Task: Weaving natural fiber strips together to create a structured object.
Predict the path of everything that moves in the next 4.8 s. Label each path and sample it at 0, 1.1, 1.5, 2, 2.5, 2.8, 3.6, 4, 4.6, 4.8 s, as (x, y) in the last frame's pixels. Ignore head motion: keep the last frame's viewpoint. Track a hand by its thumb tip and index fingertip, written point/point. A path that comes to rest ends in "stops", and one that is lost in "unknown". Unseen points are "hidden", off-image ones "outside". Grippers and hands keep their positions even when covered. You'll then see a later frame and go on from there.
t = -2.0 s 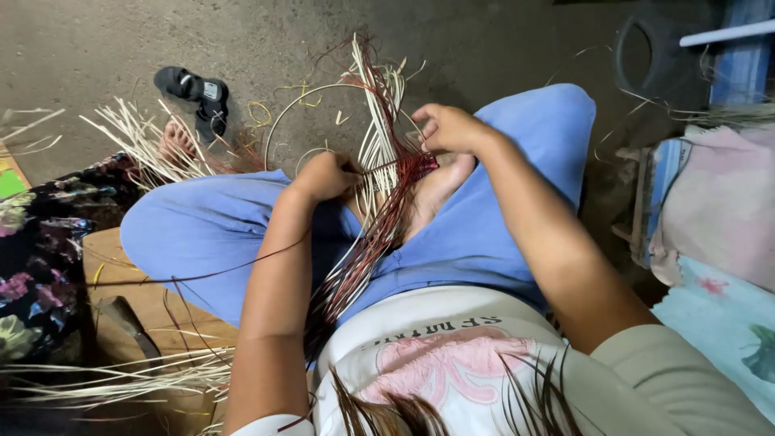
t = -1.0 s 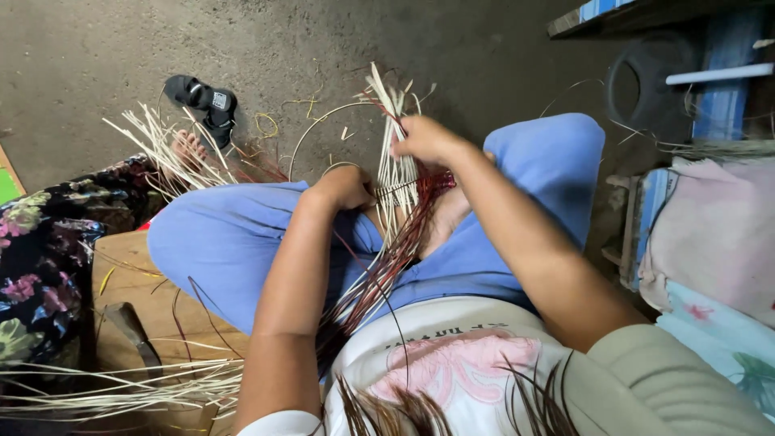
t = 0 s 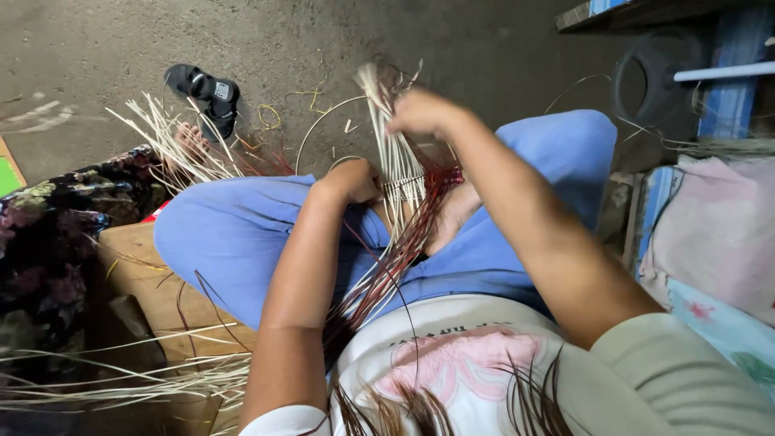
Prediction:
left hand: (373, 201)/(372, 195) (380, 196)/(375, 191) (378, 195)/(375, 189) (379, 193)/(374, 188) (376, 191)/(372, 186) (368, 185)/(364, 179) (243, 185)/(235, 183) (158, 232)/(158, 221) (188, 235)/(187, 243) (193, 242)/(192, 252)
right hand: (385, 132)/(404, 131) (443, 103)/(449, 110) (462, 145)/(462, 146) (460, 162)/(460, 165) (452, 166)/(449, 158) (406, 158)/(405, 150) (458, 163)/(455, 156) (456, 167)/(457, 168) (460, 178)/(459, 171) (460, 176)/(457, 170)

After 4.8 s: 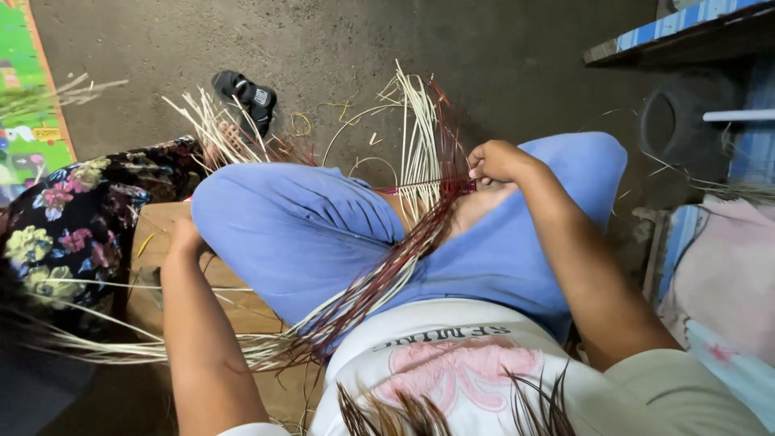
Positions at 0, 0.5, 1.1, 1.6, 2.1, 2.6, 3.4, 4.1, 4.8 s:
left hand: (218, 219)/(215, 229) (212, 221)/(210, 231) (205, 219)/(204, 223) (397, 189)/(394, 181) (401, 187)/(400, 182) (398, 188)/(399, 182) (396, 184)/(396, 179) stops
right hand: (472, 178)/(470, 173) (472, 177)/(470, 175) (481, 164)/(479, 161) (403, 195)/(406, 194) (403, 191)/(409, 194) (400, 147)/(397, 155) (399, 194)/(403, 190) (400, 185)/(400, 181) (407, 192)/(416, 193)

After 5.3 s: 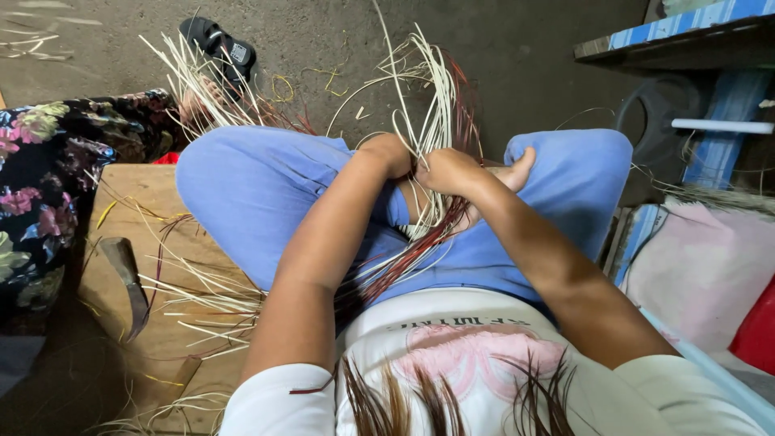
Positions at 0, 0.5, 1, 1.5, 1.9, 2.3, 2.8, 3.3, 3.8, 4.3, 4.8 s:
left hand: (407, 158)/(406, 160) (422, 170)/(414, 162) (413, 164)/(407, 156) (409, 168)/(407, 161) (410, 163)/(407, 162) (416, 163)/(408, 162) (412, 163)/(410, 159) (413, 162)/(409, 160) (413, 163)/(408, 163) (422, 169)/(413, 167) (416, 166)/(414, 162)
right hand: (423, 179)/(427, 181) (416, 129)/(414, 129) (417, 146)/(424, 142) (421, 154)/(426, 143) (421, 179)/(434, 173) (420, 135)/(419, 140) (422, 156)/(428, 153) (416, 158)/(416, 147) (429, 165)/(437, 173) (424, 132)/(420, 136) (421, 152)/(435, 151)

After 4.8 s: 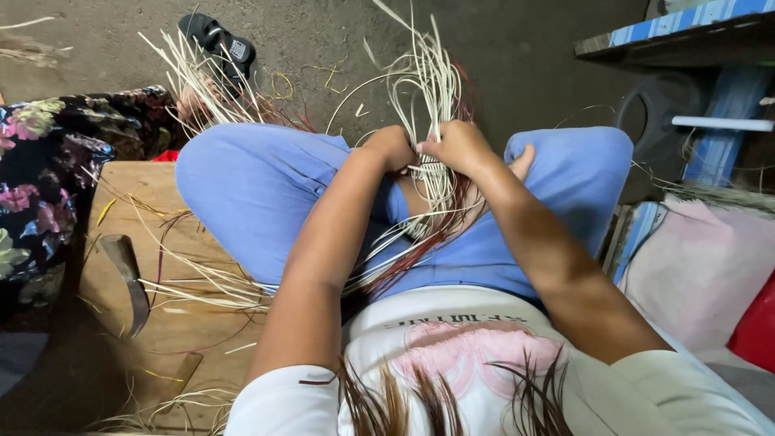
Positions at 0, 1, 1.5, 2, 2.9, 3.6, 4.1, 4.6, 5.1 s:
right hand: (419, 148)/(432, 146) (423, 175)/(438, 179) (431, 94)/(429, 101) (420, 134)/(434, 133) (431, 149)/(429, 158) (425, 140)/(432, 139) (431, 162)/(433, 148) (424, 180)/(446, 176) (437, 128)/(433, 139)

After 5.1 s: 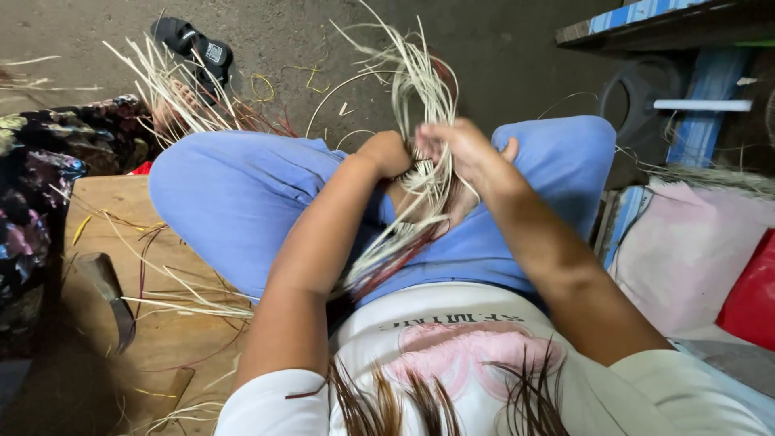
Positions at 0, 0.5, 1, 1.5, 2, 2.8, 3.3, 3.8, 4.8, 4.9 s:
left hand: (405, 156)/(402, 160) (414, 152)/(406, 149) (412, 154)/(405, 151) (412, 158)/(405, 156) (407, 159)/(402, 160) (421, 159)/(410, 156) (417, 149)/(407, 148) (415, 151)/(406, 151) (416, 157)/(407, 159) (421, 155)/(410, 156)
right hand: (421, 126)/(417, 137) (412, 150)/(434, 149) (410, 180)/(414, 190) (411, 175)/(433, 171) (409, 176)/(429, 172) (424, 149)/(425, 161) (419, 126)/(431, 120) (412, 171)/(413, 166) (425, 124)/(426, 135) (433, 79)/(434, 96)

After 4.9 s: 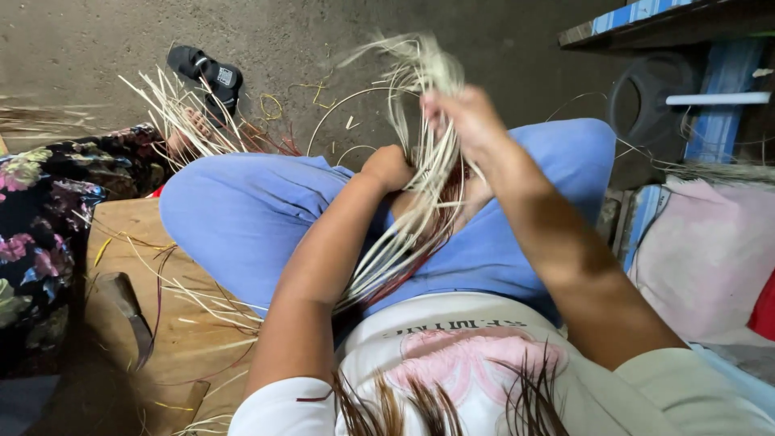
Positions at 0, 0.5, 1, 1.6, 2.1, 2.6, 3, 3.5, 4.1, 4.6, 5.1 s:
right hand: (424, 94)/(427, 109) (408, 147)/(422, 148) (417, 184)/(429, 183) (418, 160)/(428, 176) (425, 148)/(438, 151) (415, 171)/(423, 173) (417, 191)/(436, 186) (426, 115)/(427, 128) (426, 151)/(444, 157) (419, 184)/(426, 187) (424, 185)/(445, 175)

